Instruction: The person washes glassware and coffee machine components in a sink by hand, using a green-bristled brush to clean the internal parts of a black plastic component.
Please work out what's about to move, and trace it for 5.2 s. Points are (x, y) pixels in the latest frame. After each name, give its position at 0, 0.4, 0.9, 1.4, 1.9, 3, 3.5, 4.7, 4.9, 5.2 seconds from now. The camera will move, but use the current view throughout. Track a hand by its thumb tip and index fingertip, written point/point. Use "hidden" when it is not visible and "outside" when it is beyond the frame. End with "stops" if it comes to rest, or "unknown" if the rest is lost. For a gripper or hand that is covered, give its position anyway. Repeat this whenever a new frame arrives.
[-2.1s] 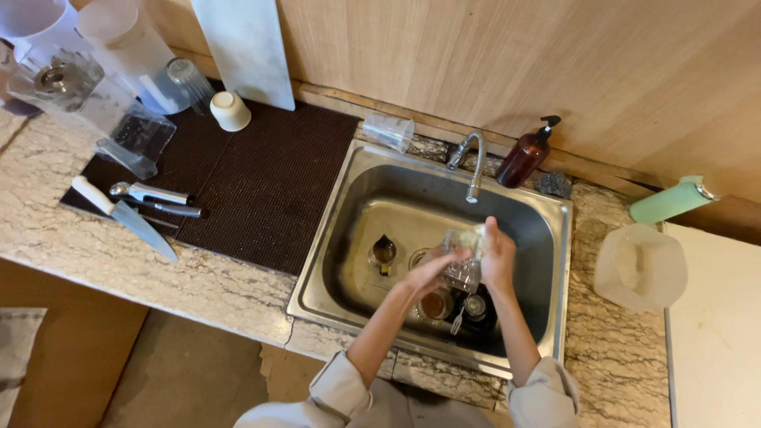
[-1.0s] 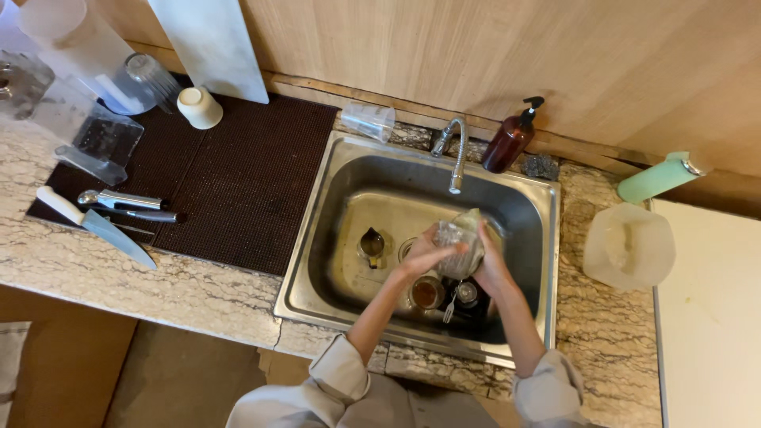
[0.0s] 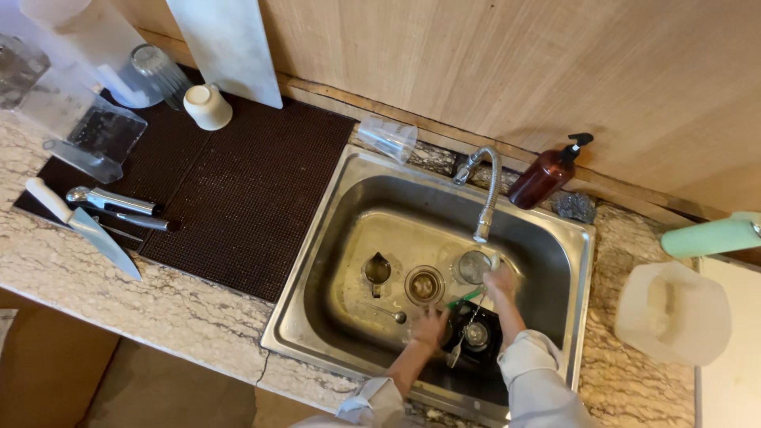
clear ribbed glass tumbler: (428, 321) (442, 313) (440, 313) (436, 328) (444, 312) (441, 322) (426, 288) (439, 305) (432, 296) (450, 319)
yellowish soapy sponge: (493, 264) (473, 325) (466, 320) (458, 308) (472, 282) hidden (489, 268) (458, 277) (442, 287) (445, 285)
left hand: (438, 327)/(445, 308) (463, 325)/(444, 288) (440, 274)/(450, 300) (448, 290)/(454, 301) (455, 296)/(445, 297) (435, 319)/(460, 290) (441, 325)/(432, 254) (449, 337)/(437, 266) (440, 327)/(434, 259) (447, 342)/(456, 279)
right hand: (483, 268)/(492, 271) (457, 281)/(469, 286) (452, 296)/(476, 293) (453, 278)/(451, 300) (479, 254)/(470, 265) (448, 306)/(444, 294) (481, 278)/(486, 257) (446, 262)/(444, 271) (453, 294)/(440, 253) (451, 301)/(446, 289)

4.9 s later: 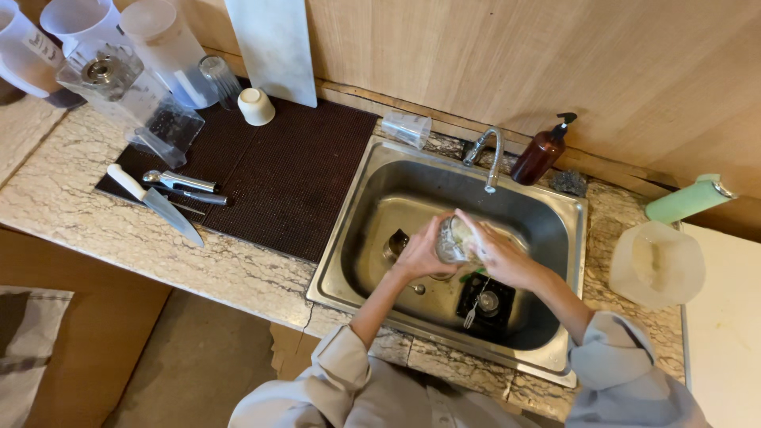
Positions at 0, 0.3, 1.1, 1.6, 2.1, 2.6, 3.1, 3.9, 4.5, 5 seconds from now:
clear ribbed glass tumbler: (458, 240) (473, 258) (459, 247) (459, 252) (460, 250) (468, 261) (462, 239) (471, 262) (462, 238) (421, 248)
yellowish soapy sponge: (464, 239) (467, 238) (474, 234) (485, 242) (475, 233) (497, 254) (486, 244) (498, 253) (575, 258) (645, 262)
left hand: (464, 274)/(456, 219) (470, 286)/(475, 234) (474, 250)/(464, 231) (463, 238)/(467, 240) (485, 226)/(461, 222) (476, 231)/(478, 240) (478, 232)/(462, 233) (470, 254)/(462, 254) (443, 209)/(478, 230) (401, 221)/(434, 237)
right hand: (474, 245)/(461, 211) (470, 258)/(465, 249) (477, 236)/(476, 222) (485, 212)/(479, 242) (480, 210)/(476, 234) (499, 227)/(491, 250) (484, 233)/(488, 227) (508, 223)/(502, 227) (647, 241)/(657, 248) (472, 186)/(457, 155)

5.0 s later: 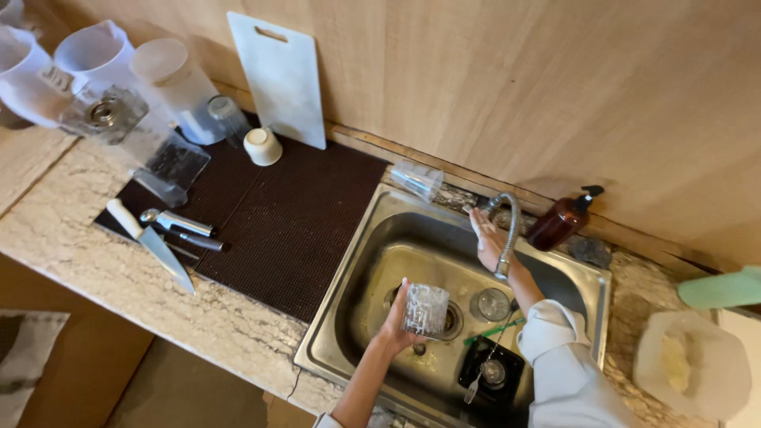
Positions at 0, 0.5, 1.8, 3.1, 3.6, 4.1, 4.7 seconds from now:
clear ribbed glass tumbler: (424, 310) (426, 295) (431, 285) (528, 313) (503, 300) (482, 263) (501, 281)
left hand: (405, 280)/(439, 296) (409, 263)/(431, 280) (427, 247)/(425, 270) (506, 238)/(504, 269) (482, 249)/(482, 240) (404, 242)/(405, 236) (407, 248)/(409, 241)
right hand: (484, 240)/(471, 207) (456, 279)/(446, 270) (500, 285)/(493, 266) (557, 296)/(519, 293) (527, 279)/(493, 280) (506, 251)/(479, 250) (527, 276)/(493, 264)

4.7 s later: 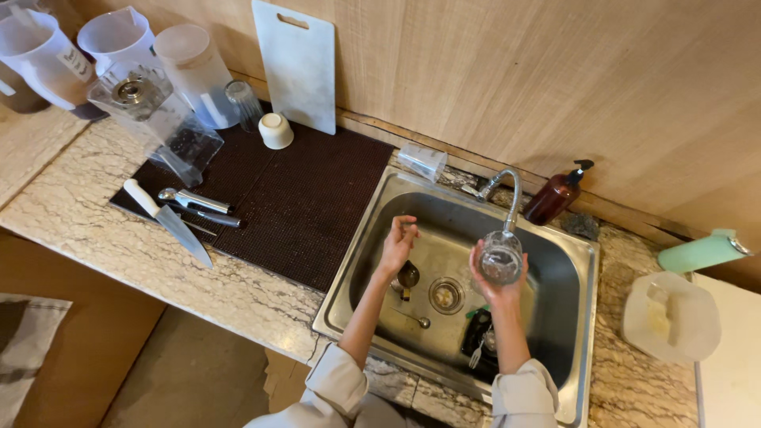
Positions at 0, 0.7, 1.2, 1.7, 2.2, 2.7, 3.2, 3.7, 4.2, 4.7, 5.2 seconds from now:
clear ribbed glass tumbler: (501, 258) (494, 230) (487, 261) (495, 262) (485, 262) (478, 269) (496, 249) (495, 262) (492, 265) (463, 260) (492, 269)
left hand: (414, 227)/(415, 221) (394, 227)/(396, 220) (404, 229)/(409, 224) (406, 231)/(412, 228) (407, 234)/(414, 231) (402, 237)/(408, 234) (400, 236)/(406, 234) (401, 236)/(409, 233) (404, 236)/(411, 234) (395, 232)/(401, 229) (379, 230)/(386, 227)
right hand: (524, 251)/(492, 243) (517, 237)/(493, 219) (492, 251)/(490, 249) (478, 283)/(507, 241) (477, 296)/(490, 247) (470, 300)/(483, 250) (486, 269)/(509, 231) (484, 287)/(507, 242) (479, 285)/(504, 244) (476, 243)/(459, 254) (524, 253)/(475, 245)

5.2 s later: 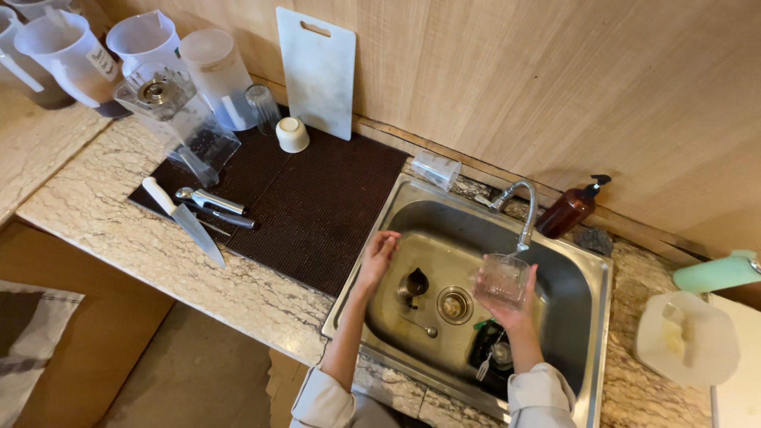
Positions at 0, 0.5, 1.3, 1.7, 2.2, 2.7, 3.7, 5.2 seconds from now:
clear ribbed glass tumbler: (503, 281) (508, 271) (496, 259) (484, 255) (487, 265) (500, 274) (495, 273) (375, 156)
left hand: (391, 238)/(398, 235) (414, 242)/(421, 241) (480, 292)/(484, 234) (469, 278)/(484, 235) (465, 281)/(489, 247) (514, 225)/(510, 250) (499, 302)/(487, 252) (395, 196)/(364, 149)
right hand: (537, 266)/(486, 256) (489, 295)/(523, 250) (467, 277)/(509, 239) (481, 295)/(503, 257) (491, 296)/(480, 276) (520, 257)/(509, 254) (514, 261)/(476, 266) (479, 303)/(518, 286)

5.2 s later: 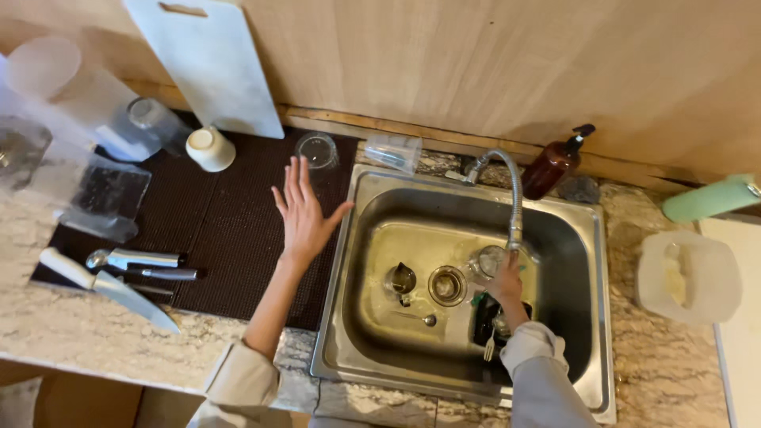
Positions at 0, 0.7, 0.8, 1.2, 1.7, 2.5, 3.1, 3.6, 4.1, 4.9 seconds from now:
clear ribbed glass tumbler: (487, 263) (468, 249) (470, 256) (479, 262) (489, 262) (476, 244) (492, 265) (497, 247) (481, 246) (482, 257)
left hand: (353, 205)/(301, 159) (424, 307)/(405, 269) (438, 305)/(420, 264) (489, 302)/(468, 241) (487, 232)/(485, 244) (433, 226)/(437, 223) (411, 231)/(421, 239) (422, 231)/(426, 239) (421, 230)/(426, 239) (419, 239)/(427, 242)
right hand: (472, 277)/(507, 249) (463, 272)/(482, 230) (463, 275)/(483, 231) (475, 262)/(488, 241) (508, 238)/(498, 240) (492, 226)/(465, 234) (485, 264)/(492, 250) (492, 273)/(508, 228) (465, 276)/(485, 225) (512, 238)/(468, 234)

